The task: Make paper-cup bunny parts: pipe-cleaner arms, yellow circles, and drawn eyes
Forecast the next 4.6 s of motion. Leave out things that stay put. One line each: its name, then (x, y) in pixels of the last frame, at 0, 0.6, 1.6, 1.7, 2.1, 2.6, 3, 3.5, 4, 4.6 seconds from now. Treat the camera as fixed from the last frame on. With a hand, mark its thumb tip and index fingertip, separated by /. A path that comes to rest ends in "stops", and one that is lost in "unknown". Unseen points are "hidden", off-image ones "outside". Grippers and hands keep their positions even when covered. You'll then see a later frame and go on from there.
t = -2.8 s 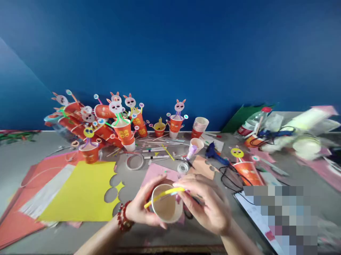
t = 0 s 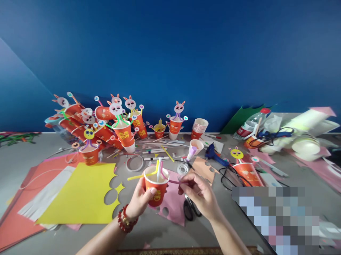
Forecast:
red paper cup with yellow, white and pink straws: (156, 187) (163, 192) (159, 188) (159, 188) (160, 188) (162, 190) (162, 188) (160, 181) (165, 190) (165, 190)
left hand: (154, 188)/(158, 173) (163, 202)/(164, 174) (157, 185)/(161, 175) (159, 185)/(163, 177) (161, 186)/(163, 176) (163, 188)/(164, 176) (159, 177)/(168, 177) (156, 171)/(163, 173) (164, 186)/(164, 167) (162, 187)/(163, 169)
right hand: (183, 186)/(182, 185) (170, 174)/(170, 171) (176, 181)/(177, 184) (175, 181)/(176, 184) (176, 175)/(174, 172) (166, 170)/(167, 171) (165, 166)/(166, 166) (168, 168)/(166, 163) (167, 169)/(168, 168) (177, 164)/(173, 167)

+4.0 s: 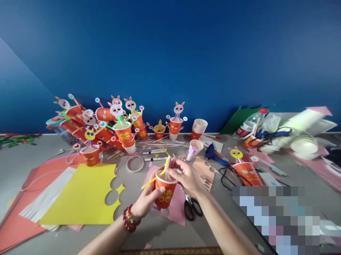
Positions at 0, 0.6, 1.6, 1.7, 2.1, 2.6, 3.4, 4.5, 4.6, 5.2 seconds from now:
red paper cup with yellow, white and pink straws: (165, 189) (165, 190) (161, 187) (161, 184) (165, 175) (163, 183) (165, 184) (164, 185) (165, 181) (163, 177)
left hand: (165, 186)/(164, 167) (162, 186)/(163, 169) (155, 179)/(159, 168) (156, 177)/(160, 168) (153, 177)/(149, 171) (164, 186)/(169, 178) (162, 183)/(170, 177) (160, 185)/(169, 181) (161, 185)/(169, 181) (159, 184)/(171, 174)
right hand: (167, 168)/(167, 167) (177, 164)/(173, 167) (176, 184)/(169, 177) (176, 183)/(171, 178) (180, 176)/(176, 173) (175, 184)/(168, 179) (173, 187)/(166, 181) (170, 185)/(165, 180) (170, 185)/(165, 180) (166, 184)/(167, 181)

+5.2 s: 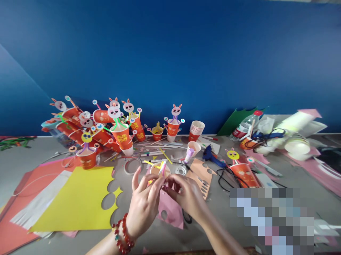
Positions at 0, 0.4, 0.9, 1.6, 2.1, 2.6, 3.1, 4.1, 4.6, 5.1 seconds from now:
red paper cup with yellow, white and pink straws: (160, 180) (161, 180) (162, 181) (163, 184) (163, 185) (163, 184) (161, 186) (168, 192) (167, 186) (164, 184)
left hand: (157, 187)/(168, 177) (159, 189)/(172, 182) (164, 187)/(168, 180) (161, 191)/(171, 187) (160, 190)/(169, 187) (160, 190)/(169, 188) (142, 185)/(145, 175) (153, 191)/(159, 192) (157, 192)/(161, 192) (156, 192)/(161, 191)
right hand: (164, 186)/(165, 184) (167, 189)/(164, 183) (165, 189)/(165, 188) (167, 190)/(166, 190) (168, 190)/(166, 190) (167, 191)/(166, 190) (173, 192)/(171, 187) (176, 209)/(175, 205) (167, 204)/(161, 206) (168, 204)/(163, 207)

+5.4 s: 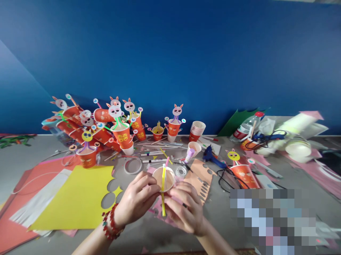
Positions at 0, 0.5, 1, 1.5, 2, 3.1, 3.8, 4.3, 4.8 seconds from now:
right hand: (169, 206)/(164, 200) (167, 200)/(165, 187) (163, 200)/(164, 189) (162, 199)/(165, 188) (165, 197)/(160, 198) (165, 193)/(161, 195) (167, 191)/(165, 184) (165, 195)/(165, 193) (164, 195)/(166, 196)

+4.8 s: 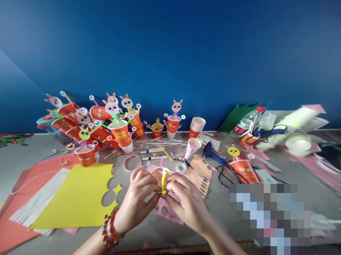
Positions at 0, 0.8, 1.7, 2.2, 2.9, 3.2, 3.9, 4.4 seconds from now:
red paper cup with yellow, white and pink straws: (161, 182) (162, 182) (160, 183) (161, 185) (162, 181) (162, 187) (160, 196) (157, 193)
left hand: (158, 189)/(162, 193) (159, 189)/(162, 190) (157, 192)/(160, 199) (161, 195)/(159, 199) (158, 189)/(156, 179) (158, 186)/(157, 169) (153, 196)/(159, 174) (152, 192)/(154, 171)
right hand: (164, 192)/(166, 194) (163, 190)/(167, 195) (164, 196)/(162, 196) (164, 197)/(162, 199) (165, 190)/(164, 192) (167, 190)/(165, 183) (176, 187)/(173, 185) (185, 186)/(180, 188)

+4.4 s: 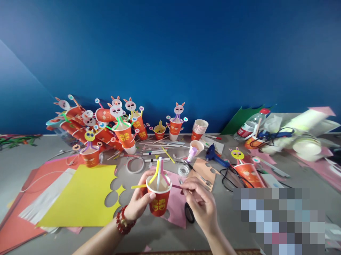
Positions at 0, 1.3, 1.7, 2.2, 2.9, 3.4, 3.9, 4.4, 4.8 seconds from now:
red paper cup with yellow, white and pink straws: (159, 195) (164, 200) (160, 194) (161, 194) (163, 188) (168, 185) (166, 182) stops
red paper cup puppet with yellow face: (248, 175) (248, 175) (248, 175) (248, 175) (248, 175) (248, 175) (248, 175) (260, 163) (269, 152)
left hand: (154, 193)/(156, 173) (162, 192)/(166, 174) (156, 184)/(160, 168) (156, 185)/(160, 170) (163, 189)/(169, 181) (167, 187)/(172, 187) (165, 189)/(168, 189) stops
right hand: (187, 189)/(182, 190) (172, 176)/(170, 174) (174, 186)/(173, 182) (179, 180)/(171, 182) (176, 183)/(172, 182) (173, 188)/(171, 191) (170, 204)/(166, 194) unknown

